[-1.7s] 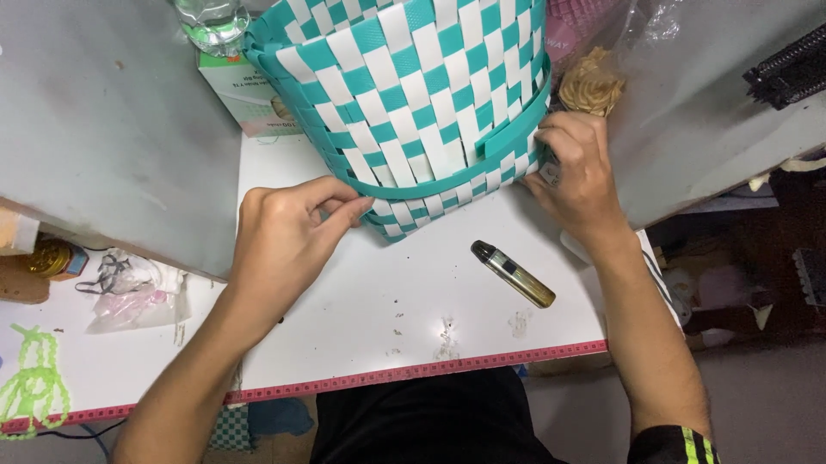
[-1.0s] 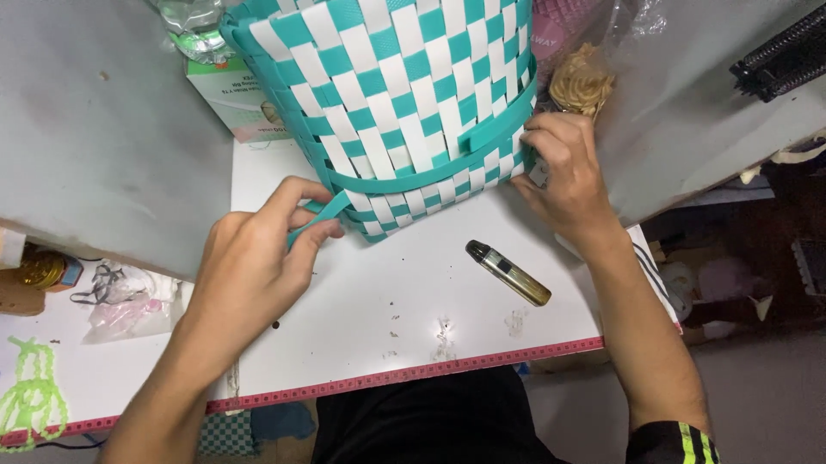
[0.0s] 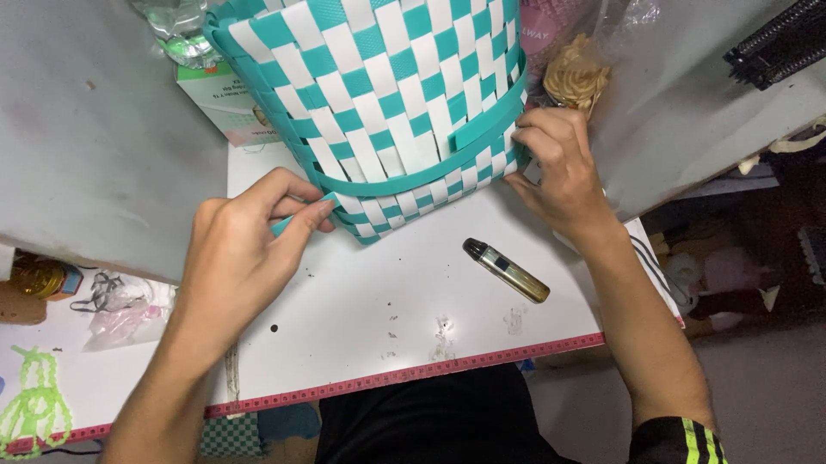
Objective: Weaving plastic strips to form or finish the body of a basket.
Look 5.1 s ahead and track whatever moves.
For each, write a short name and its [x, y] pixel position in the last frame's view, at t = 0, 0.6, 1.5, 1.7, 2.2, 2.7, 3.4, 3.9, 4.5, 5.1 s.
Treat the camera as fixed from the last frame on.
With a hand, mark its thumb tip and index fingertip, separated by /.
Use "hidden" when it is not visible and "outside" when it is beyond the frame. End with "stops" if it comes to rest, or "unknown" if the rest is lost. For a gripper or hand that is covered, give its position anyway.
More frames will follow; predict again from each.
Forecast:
teal and white woven basket: [387, 106] [384, 100] [392, 101] [397, 101] [411, 105] [447, 112] [416, 105] [434, 108] [427, 100] [429, 99]
teal plastic strip: [303, 214] [293, 212] [331, 203] [338, 208] [361, 215] [349, 273] [543, 216] [499, 210] [500, 198] [487, 197]
left hand: [325, 204]/[319, 206] [335, 199]/[308, 209] [344, 212]/[332, 199] [351, 213]/[338, 202] [362, 223]/[353, 206] [418, 195]/[413, 107] [361, 137]/[342, 93] [387, 173]/[373, 99] [386, 161]/[343, 106] [443, 197]/[484, 200]
right hand: [500, 167]/[519, 133] [501, 147]/[470, 163] [475, 194]/[479, 172] [477, 194]/[481, 177] [470, 200]/[475, 200] [503, 209]/[504, 208] [612, 246]/[613, 251] [481, 233]/[500, 210] [490, 217]/[490, 220] [489, 205]/[487, 205]

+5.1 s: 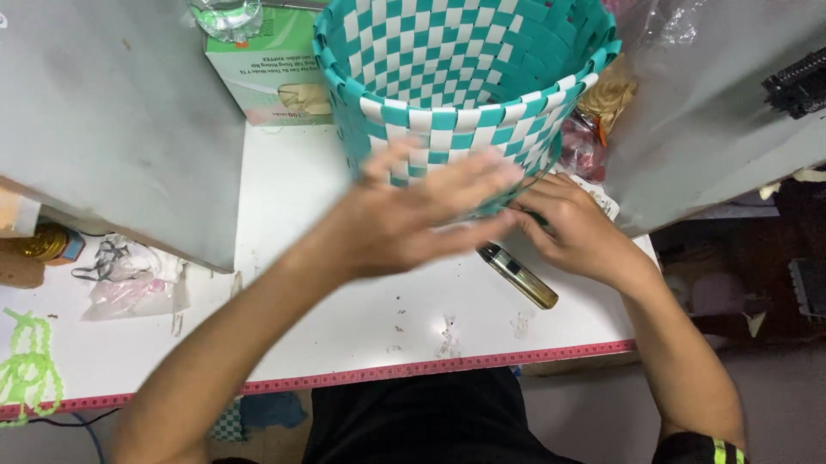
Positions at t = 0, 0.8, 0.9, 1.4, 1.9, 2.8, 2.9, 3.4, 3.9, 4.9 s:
teal and white woven basket: [462, 103] [438, 88] [440, 86] [426, 92] [434, 94] [423, 102] [421, 104] [428, 104] [428, 102] [432, 96]
teal plastic strip: [510, 206] [517, 198] [512, 207] [481, 214] [459, 206] [410, 234] [414, 225] [422, 212] [443, 209] [462, 206]
left hand: [469, 203]/[518, 211] [431, 153]/[474, 169] [451, 175]/[467, 187] [453, 216]/[429, 199] [483, 253]/[461, 213] [402, 251]/[406, 255] [402, 241]/[400, 251] [412, 214]/[402, 234] [434, 206]/[415, 215] [444, 204]/[419, 228]
right hand: [512, 215]/[509, 214] [557, 222]/[563, 221] [544, 236]/[538, 230] [514, 235]/[507, 227] [476, 209]/[476, 226] [468, 197]/[454, 200] [467, 195]/[453, 198] [472, 194]/[461, 201] [505, 209]/[495, 209] [481, 233]/[481, 193]

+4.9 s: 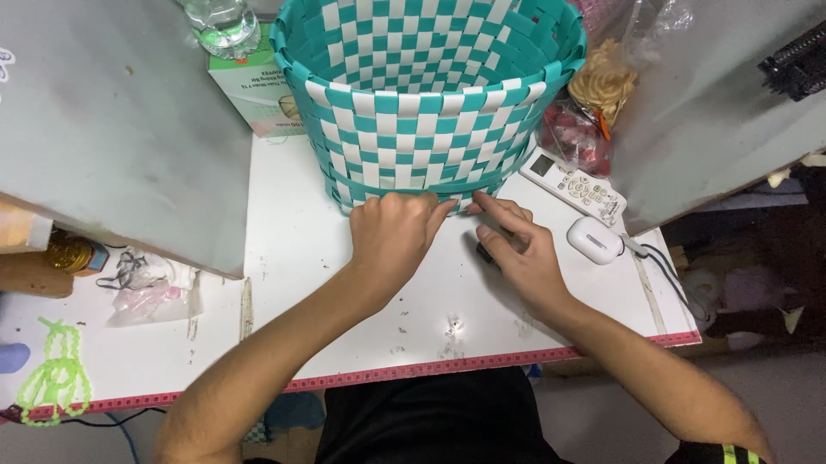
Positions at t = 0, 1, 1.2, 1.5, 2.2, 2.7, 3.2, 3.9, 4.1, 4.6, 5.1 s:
teal and white woven basket: [426, 97] [427, 102] [414, 103] [411, 101] [423, 120] [409, 124] [408, 122] [403, 117] [405, 115] [408, 111] [408, 109]
teal plastic strip: [460, 204] [429, 254] [465, 222] [531, 237] [440, 261] [403, 247] [404, 245] [424, 236] [432, 231] [441, 240] [431, 223]
left hand: [442, 202]/[418, 227] [491, 175]/[486, 77] [458, 156]/[443, 81] [454, 152]/[434, 70] [471, 339]/[457, 334] [396, 254]/[390, 272] [392, 244]/[379, 266] [412, 230]/[393, 264] [422, 222]/[405, 245] [414, 234]/[422, 253] [386, 238]/[420, 242]
right hand: [479, 230]/[479, 189] [479, 219]/[477, 221] [517, 242]/[510, 236] [602, 263]/[599, 264] [515, 299]/[506, 296] [480, 175]/[492, 126] [480, 171]/[494, 119] [485, 170]/[498, 120] [485, 175]/[503, 119] [491, 170]/[508, 119] [495, 167]/[507, 120]

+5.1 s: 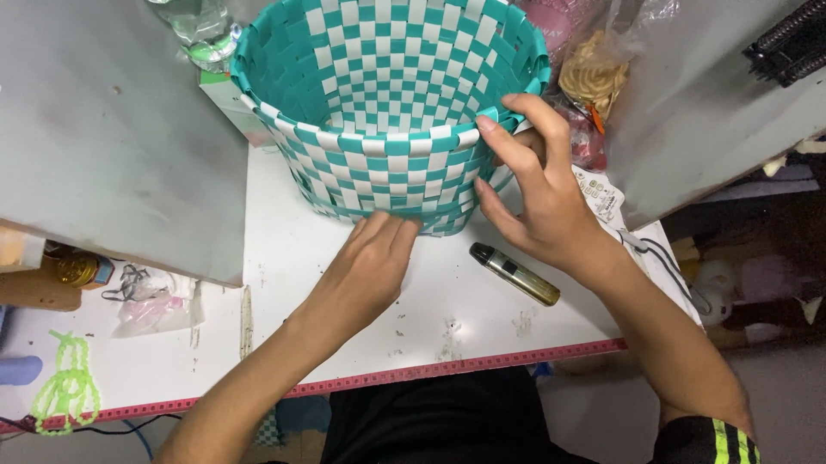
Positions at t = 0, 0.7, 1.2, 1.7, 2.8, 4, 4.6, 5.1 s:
teal and white woven basket: [390, 116] [385, 118] [384, 121] [388, 118] [386, 125] [364, 147] [329, 150] [336, 146]
teal plastic strip: [421, 228] [409, 237] [419, 236] [437, 228] [444, 249] [367, 304] [306, 281] [303, 280]
left hand: [377, 244]/[410, 247] [397, 245]/[391, 264] [408, 238]/[400, 248] [420, 233]/[425, 217] [436, 167]/[457, 134] [361, 295]/[371, 300] [346, 327]/[334, 322] [291, 290]/[287, 320]
right hand: [478, 170]/[483, 124] [475, 172]/[476, 131] [468, 182]/[473, 137] [489, 245]/[485, 221] [481, 246]/[479, 245] [419, 261]/[410, 257] [375, 219]/[402, 223] [400, 215]/[399, 226]

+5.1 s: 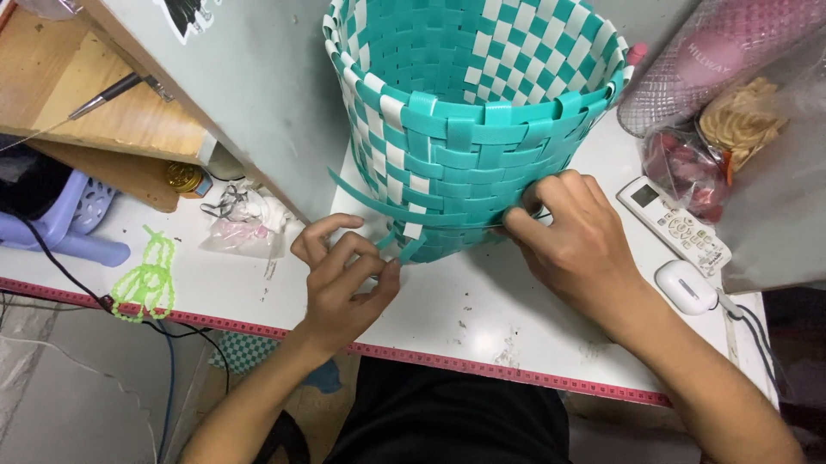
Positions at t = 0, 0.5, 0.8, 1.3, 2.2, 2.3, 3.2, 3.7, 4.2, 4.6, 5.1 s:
teal and white woven basket: [467, 129] [461, 128] [462, 128] [460, 127] [465, 125] [466, 124] [459, 118] [458, 118] [456, 117] [454, 123] [443, 123]
teal plastic strip: [408, 250] [404, 252] [400, 252] [394, 244] [421, 253] [426, 251] [464, 231] [432, 243] [427, 243] [487, 249] [417, 270]
left hand: [395, 256]/[382, 283] [396, 264]/[383, 293] [390, 256]/[378, 285] [403, 249]/[390, 267] [419, 263]/[424, 249] [421, 262]/[427, 240] [485, 251]/[488, 248] [477, 251]/[486, 243] [468, 249]/[479, 239] [470, 239]/[469, 251] [420, 272]/[406, 284]
right hand: [515, 214]/[516, 225] [513, 213]/[511, 223] [512, 213]/[510, 224] [511, 214]/[507, 227] [503, 220]/[524, 222] [506, 218]/[527, 218] [504, 218]/[520, 222] [500, 218]/[516, 221] [504, 219]/[516, 222] [498, 221]/[507, 227] [496, 216]/[502, 227]

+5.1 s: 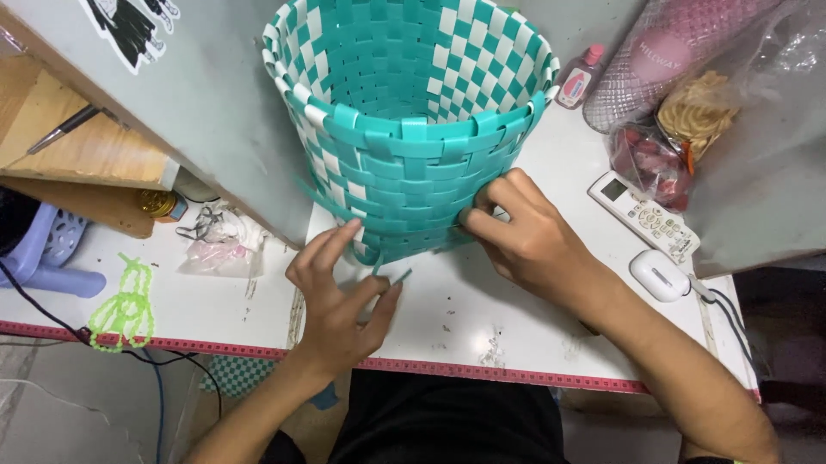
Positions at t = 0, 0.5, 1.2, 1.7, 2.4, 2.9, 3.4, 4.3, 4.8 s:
teal plastic strip: [394, 277] [392, 251] [396, 247] [407, 244] hidden hidden hidden hidden hidden
left hand: [396, 279]/[383, 292] [390, 256]/[382, 273] [428, 268]/[394, 256] [410, 256]/[400, 264] [456, 245]/[458, 242] [436, 248]/[424, 259] [423, 256]/[416, 271] [408, 218]/[412, 258] [465, 253]/[421, 230]
right hand: [467, 218]/[473, 229] [471, 219]/[469, 230] [476, 218]/[474, 229] [473, 217]/[475, 229] [473, 213]/[472, 224] [463, 228]/[450, 231] [463, 226]/[451, 233] [478, 212]/[462, 232] [488, 202]/[473, 220]

